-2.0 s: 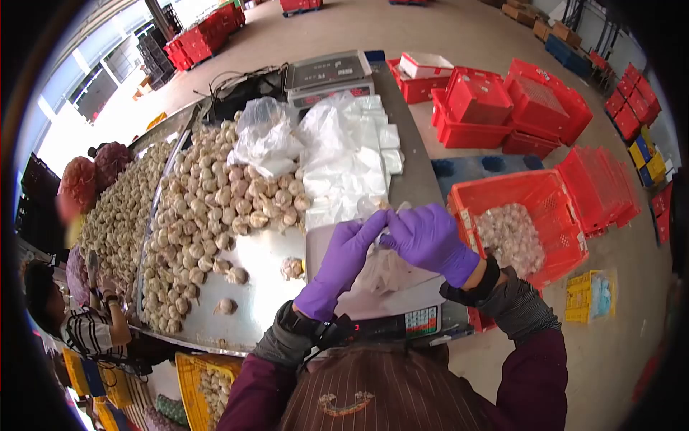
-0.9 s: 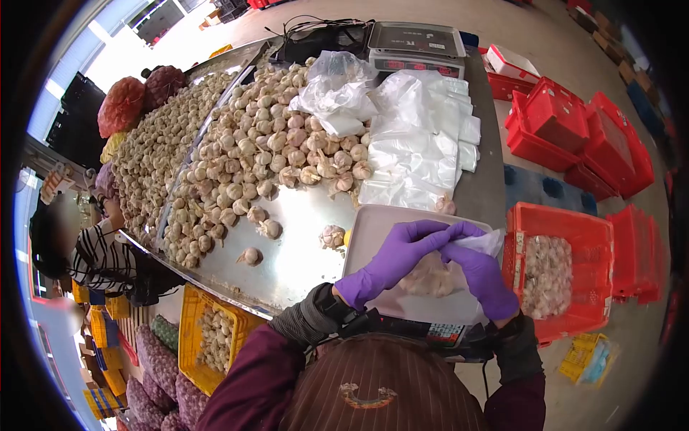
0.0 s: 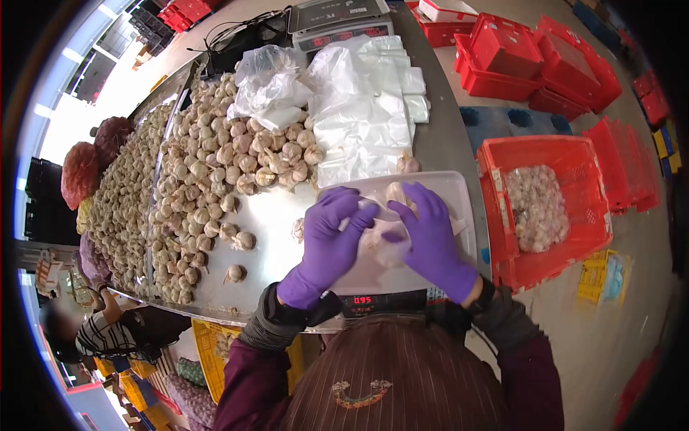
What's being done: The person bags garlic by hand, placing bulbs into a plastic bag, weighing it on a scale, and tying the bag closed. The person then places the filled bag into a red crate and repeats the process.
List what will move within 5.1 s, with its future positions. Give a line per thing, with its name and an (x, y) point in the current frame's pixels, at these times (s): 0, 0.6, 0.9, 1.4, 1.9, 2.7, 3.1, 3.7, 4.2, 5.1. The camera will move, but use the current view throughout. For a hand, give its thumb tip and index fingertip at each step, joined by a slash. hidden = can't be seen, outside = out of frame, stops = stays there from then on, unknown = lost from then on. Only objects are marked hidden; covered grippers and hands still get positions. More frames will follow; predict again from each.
clear plastic bag of garlic: (385, 232) (453, 256) (568, 182) (524, 188) (524, 188) (524, 188) (524, 188) hidden hidden hidden
clear plastic bag of garlic: hidden hidden hidden hidden hidden hidden hidden (352, 83) (312, 112) (245, 230)
left hand: (374, 208)/(365, 216) (446, 258)/(426, 211) (459, 218)/(448, 197) (375, 160)/(364, 161) (409, 136)/(392, 134) (417, 135)/(404, 134) unknown
right hand: (399, 228)/(396, 206) (513, 252)/(490, 232) (575, 211)/(574, 201) (519, 230)/(527, 224) (538, 232)/(544, 222) (529, 225)/(533, 229) unknown

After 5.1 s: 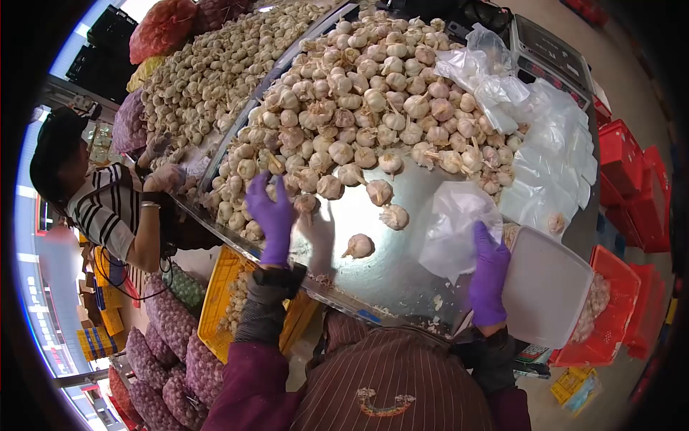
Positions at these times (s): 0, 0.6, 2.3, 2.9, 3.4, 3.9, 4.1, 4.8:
clear plastic bag of garlic: (461, 228) (500, 226) (384, 292) (413, 176) (529, 211) (556, 296) (553, 295) (580, 313)
left hand: (289, 187)/(274, 181) (360, 226)/(335, 192) (293, 237)/(311, 230) (367, 136)/(378, 132) (488, 166)/(500, 154) (496, 254)/(496, 238) (419, 242)/(422, 228) (534, 293)/(547, 285)
right hand: (479, 227)/(470, 233) (529, 226)/(522, 214) (476, 286)/(473, 269) (465, 154)/(465, 151) (627, 211)/(620, 203) (619, 326)/(620, 313) (621, 355)/(621, 343) (638, 341)/(640, 328)

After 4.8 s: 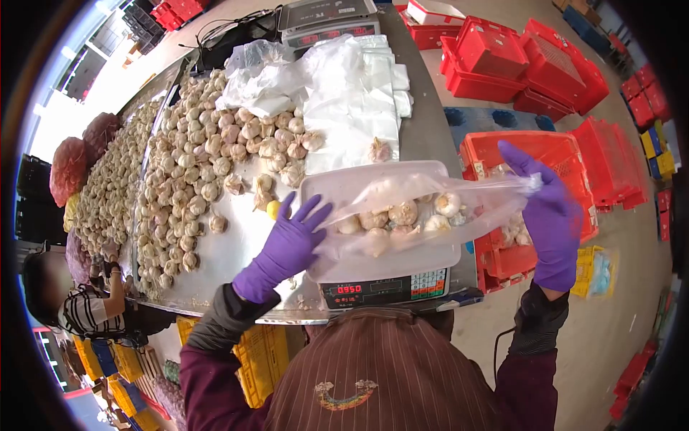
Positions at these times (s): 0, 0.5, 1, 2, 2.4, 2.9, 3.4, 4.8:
clear plastic bag of garlic: (404, 215) (387, 233) (397, 226) (410, 210) (391, 227) (406, 223) (400, 218) (519, 178)
left hand: (307, 229)/(317, 215) (365, 213)/(374, 205) (394, 175)/(410, 188) (388, 214)/(378, 209) (399, 231)/(394, 166) (284, 154)/(294, 162) (359, 176)/(359, 184) (355, 114)/(350, 116)
right hand: (528, 187)/(518, 168) (385, 188)/(368, 192) (427, 196)/(420, 176) (395, 223)/(395, 209) (405, 218)/(399, 206) (438, 252)/(435, 241) (429, 244)/(423, 231) (536, 172)/(530, 165)

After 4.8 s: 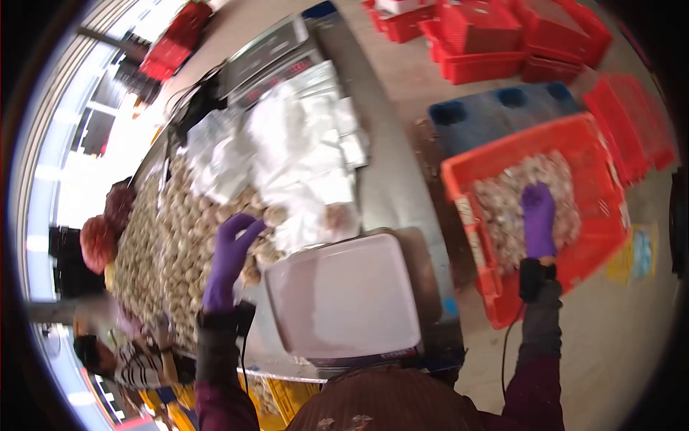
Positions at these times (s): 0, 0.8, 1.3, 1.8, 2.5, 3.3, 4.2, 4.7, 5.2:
clear plastic bag of garlic: hidden (185, 234) (187, 303) (277, 304) (257, 277) (179, 318) (221, 281) (168, 297) (299, 319)
left hand: (262, 226)/(261, 227) (158, 263)/(162, 261) (180, 310)/(183, 310) (185, 313)/(181, 314) (239, 324)/(217, 296) (179, 321)/(171, 315) (208, 289)/(204, 281) (151, 298)/(157, 290) (247, 306)/(246, 286)
right hand: (543, 189)/(535, 179) (300, 195)/(294, 169) (194, 318)/(199, 317) (272, 302)/(283, 293) (251, 278)/(257, 264) (185, 321)/(169, 312) (230, 252)/(230, 250) (170, 263)/(176, 259) (368, 299)/(365, 275)

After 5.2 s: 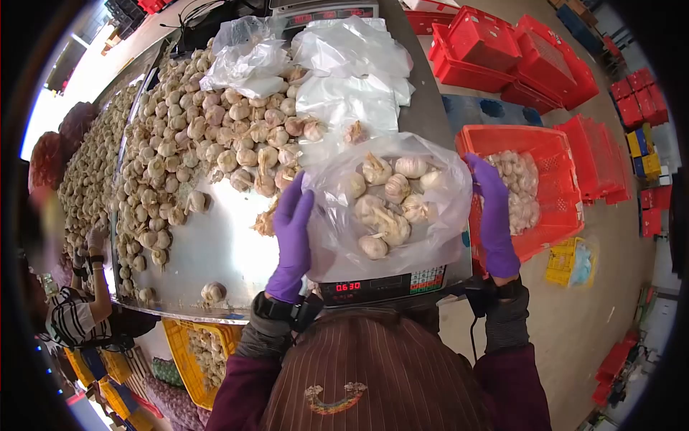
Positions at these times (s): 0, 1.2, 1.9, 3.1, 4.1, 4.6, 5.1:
clear plastic bag of garlic: (390, 205) (409, 229) (383, 212) (382, 216) (529, 175) hidden hidden
empty clear plastic bag: hidden hidden hidden hidden hidden (370, 101) (329, 108)
left hand: (307, 193)/(301, 173) (412, 234)/(433, 215) (317, 182)/(314, 197) (338, 164)/(349, 173) (500, 179)/(485, 163) (365, 109)/(361, 95) (308, 85)/(308, 83)
right hand: (474, 180)/(471, 161) (442, 193)/(415, 186) (451, 226)/(461, 218) (413, 222)/(412, 204) (530, 193)/(522, 190) (463, 77)/(457, 82) (358, 106)/(353, 78)

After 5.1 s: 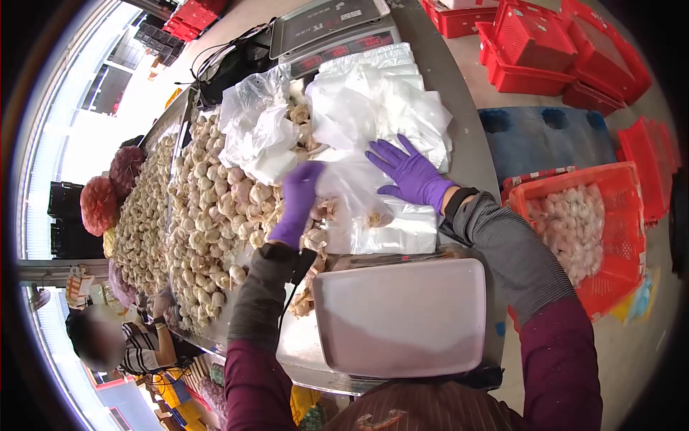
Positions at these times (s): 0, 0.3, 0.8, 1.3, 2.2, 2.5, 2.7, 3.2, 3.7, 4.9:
empty clear plastic bag: (347, 194) (218, 252) (316, 259) (479, 354) (471, 354) (501, 356) (474, 344) (446, 325) (261, 279) (233, 320)
left hand: (318, 170)/(319, 166) (166, 264)/(169, 245) (302, 267)/(302, 258) (311, 346)/(316, 331) (316, 248)/(324, 234) (266, 295)/(269, 278) (256, 289)/(251, 275) (248, 291)/(233, 278) (229, 366)/(220, 356) (219, 308)/(221, 307)
right hand: (381, 188)/(370, 152) (375, 183)/(366, 149) (310, 254)/(316, 245) (437, 349)/(460, 338) (437, 360)/(459, 348) (476, 360)/(496, 348) (454, 348)/(474, 332) (411, 332)/(427, 314) (253, 292)/(255, 276) (209, 348)/(222, 322)

